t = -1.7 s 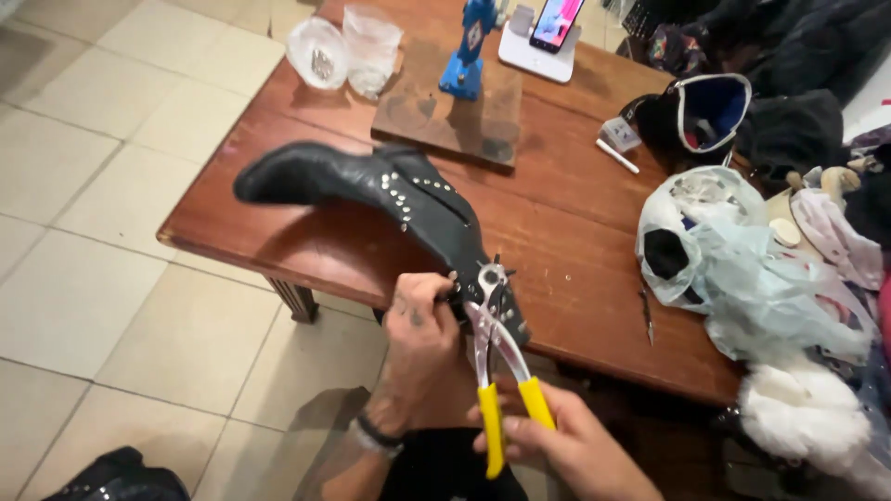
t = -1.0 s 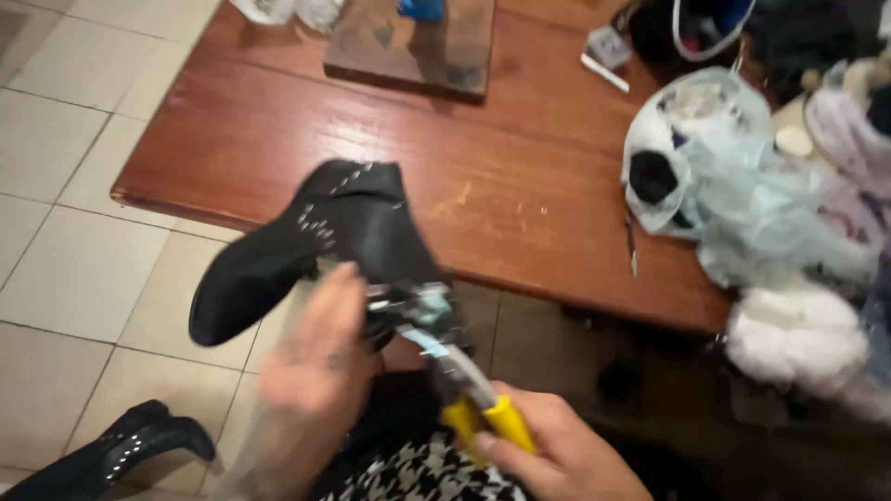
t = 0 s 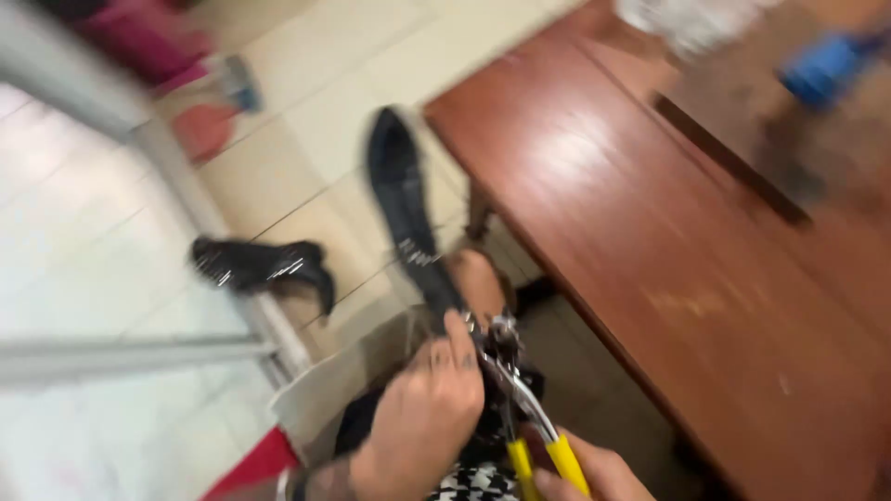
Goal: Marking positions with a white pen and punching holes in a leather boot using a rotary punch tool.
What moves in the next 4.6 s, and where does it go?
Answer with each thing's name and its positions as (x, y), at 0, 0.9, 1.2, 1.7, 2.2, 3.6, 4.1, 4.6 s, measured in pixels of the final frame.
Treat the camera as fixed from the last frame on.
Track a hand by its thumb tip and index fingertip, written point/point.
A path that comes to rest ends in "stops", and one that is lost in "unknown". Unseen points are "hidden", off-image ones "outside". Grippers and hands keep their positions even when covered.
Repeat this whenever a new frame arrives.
black studded leather boot: (420, 257) (527, 354) (510, 354) (497, 343) (481, 334) (486, 336) (523, 318) (643, 128)
yellow-handled rotary punch pliers: (522, 404) outside outside outside outside outside (547, 476) (660, 301)
left hand: (448, 365)/(441, 310) (532, 491)/(536, 493) (523, 492)/(536, 494) outside outside outside (470, 479)/(503, 446) (610, 290)/(623, 268)
right hand: (542, 470)/(521, 429) outside outside outside outside outside outside (631, 367)/(613, 378)

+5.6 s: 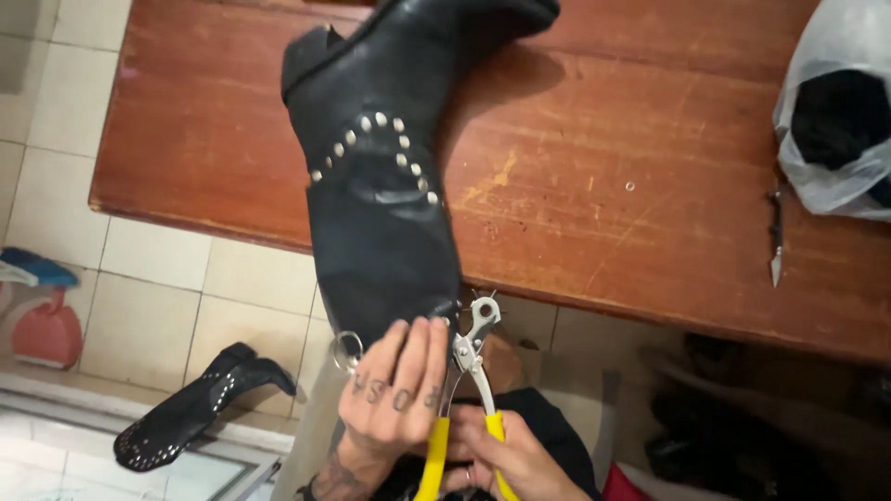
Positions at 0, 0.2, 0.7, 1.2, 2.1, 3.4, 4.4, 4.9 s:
black studded leather boot: (376, 167) (368, 164) (364, 166) (337, 193) (327, 197) (356, 183) (356, 187) (353, 193)
yellow-handled rotary punch pliers: (468, 383) (460, 395) (464, 361) (470, 358) (451, 388) (438, 384) (436, 392) (442, 393)
left hand: (431, 351)/(432, 318) (421, 330)/(429, 305) (417, 340)/(423, 306) (417, 375)/(405, 332) (378, 350)/(381, 322) (395, 360)/(397, 332) (393, 363)/(394, 333) (392, 372)/(397, 339)
right hand: (461, 424)/(438, 419) (454, 441)/(438, 420) (463, 409)/(455, 398) (467, 395)/(462, 397) (443, 463)/(419, 418) (444, 435)/(422, 422) (433, 439)/(419, 416) (423, 438)/(419, 401)

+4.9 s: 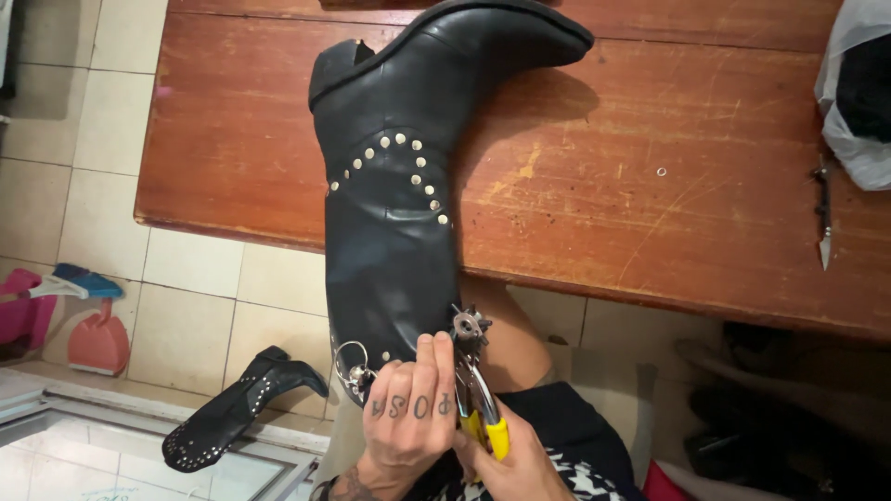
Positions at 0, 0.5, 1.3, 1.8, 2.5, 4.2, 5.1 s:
black studded leather boot: (390, 188) (368, 198) (327, 217) (332, 218) (325, 219) (372, 122) (316, 177)
yellow-handled rotary punch pliers: (475, 390) (499, 385) (498, 363) (490, 364) (495, 363) (505, 286) (501, 326)
left hand: (431, 366)/(435, 333) (424, 379)/(428, 352) (391, 391)/(384, 354) (400, 395)/(388, 363) (393, 398)/(385, 365) (372, 314)/(340, 299) (378, 342)/(364, 319)
right hand: (457, 436)/(452, 398) (505, 430)/(491, 399) (506, 403)/(486, 375) (493, 401)/(478, 375) (499, 401)/(482, 378) (517, 361)/(500, 336) (517, 374)/(502, 333)

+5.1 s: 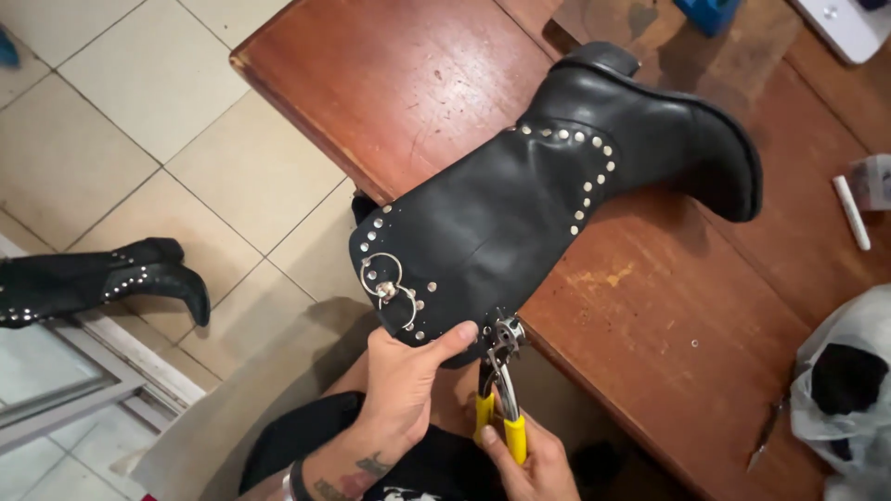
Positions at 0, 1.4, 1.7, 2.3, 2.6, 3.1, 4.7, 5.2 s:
black studded leather boot: (543, 178) (518, 198) (530, 197) (516, 198) (522, 202) (522, 203) hidden (531, 252)
left hand: (466, 331)/(459, 302) (447, 336)/(440, 309) (445, 337)/(443, 315) (444, 338)/(437, 311) (449, 341)/(441, 321) (449, 346)/(443, 340) unknown
right hand: (488, 433)/(492, 390) (467, 432)/(459, 401) (454, 427)/(456, 408) (493, 428)/(491, 388) (486, 435)/(471, 401) (481, 433)/(471, 400) unknown

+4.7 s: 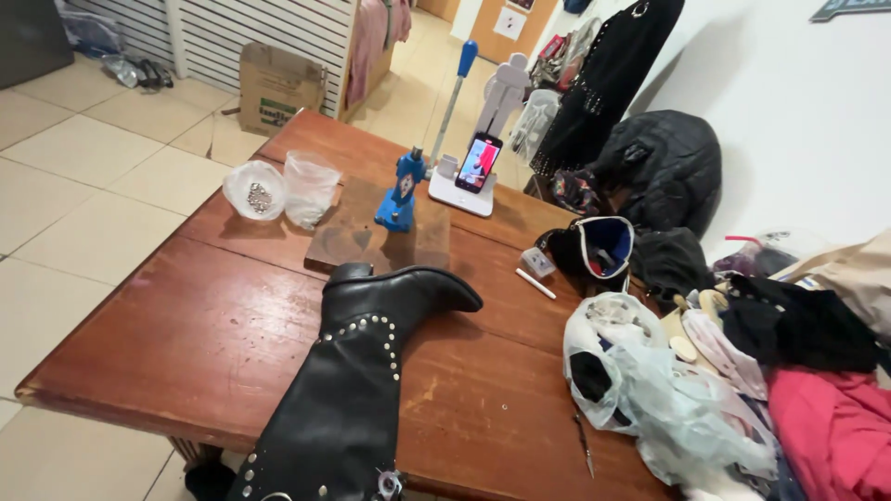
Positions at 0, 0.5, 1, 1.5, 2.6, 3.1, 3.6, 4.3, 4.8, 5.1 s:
black studded leather boot: hidden (342, 447) (339, 392) (328, 400) (318, 409) (314, 414) (310, 416) (318, 411) (328, 412) (326, 415)

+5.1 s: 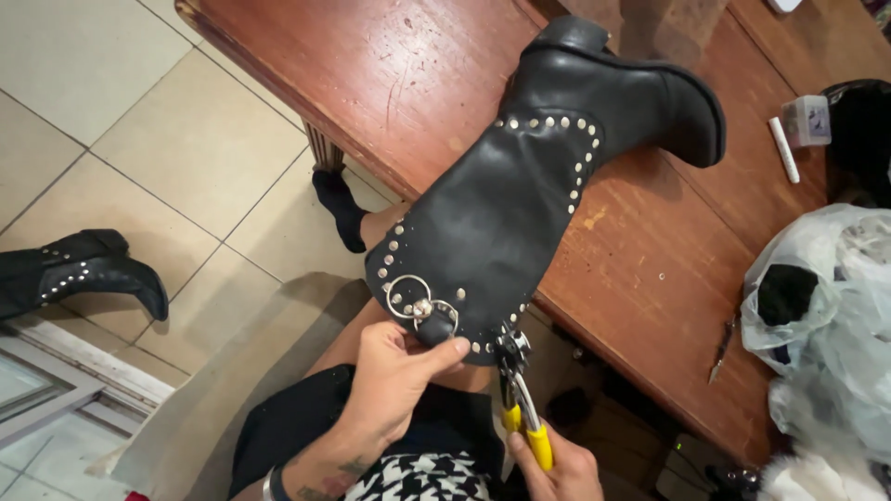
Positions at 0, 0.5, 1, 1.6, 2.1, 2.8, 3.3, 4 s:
black studded leather boot: (526, 170) (540, 161) (556, 173) (572, 174) (561, 171) (536, 177) (535, 180) (532, 186)
yellow-handled rotary punch pliers: (517, 397) (531, 400) (564, 419) (543, 436) (540, 420) (513, 400) (510, 398) (510, 406)
left hand: (462, 340)/(463, 329) (495, 343)/(493, 324) (528, 355)/(524, 343) (536, 347)/(530, 332) (530, 343)/(521, 320) (498, 352)/(494, 338) (494, 351)/(485, 328) (502, 359)/(497, 346)
right hand: (511, 439)/(516, 408) (523, 443)/(528, 414) (553, 454)/(553, 455) (532, 463)/(532, 457) (532, 450)/(535, 443) (503, 432)/(501, 425) (500, 427)/(500, 429) (470, 443)/(494, 419)

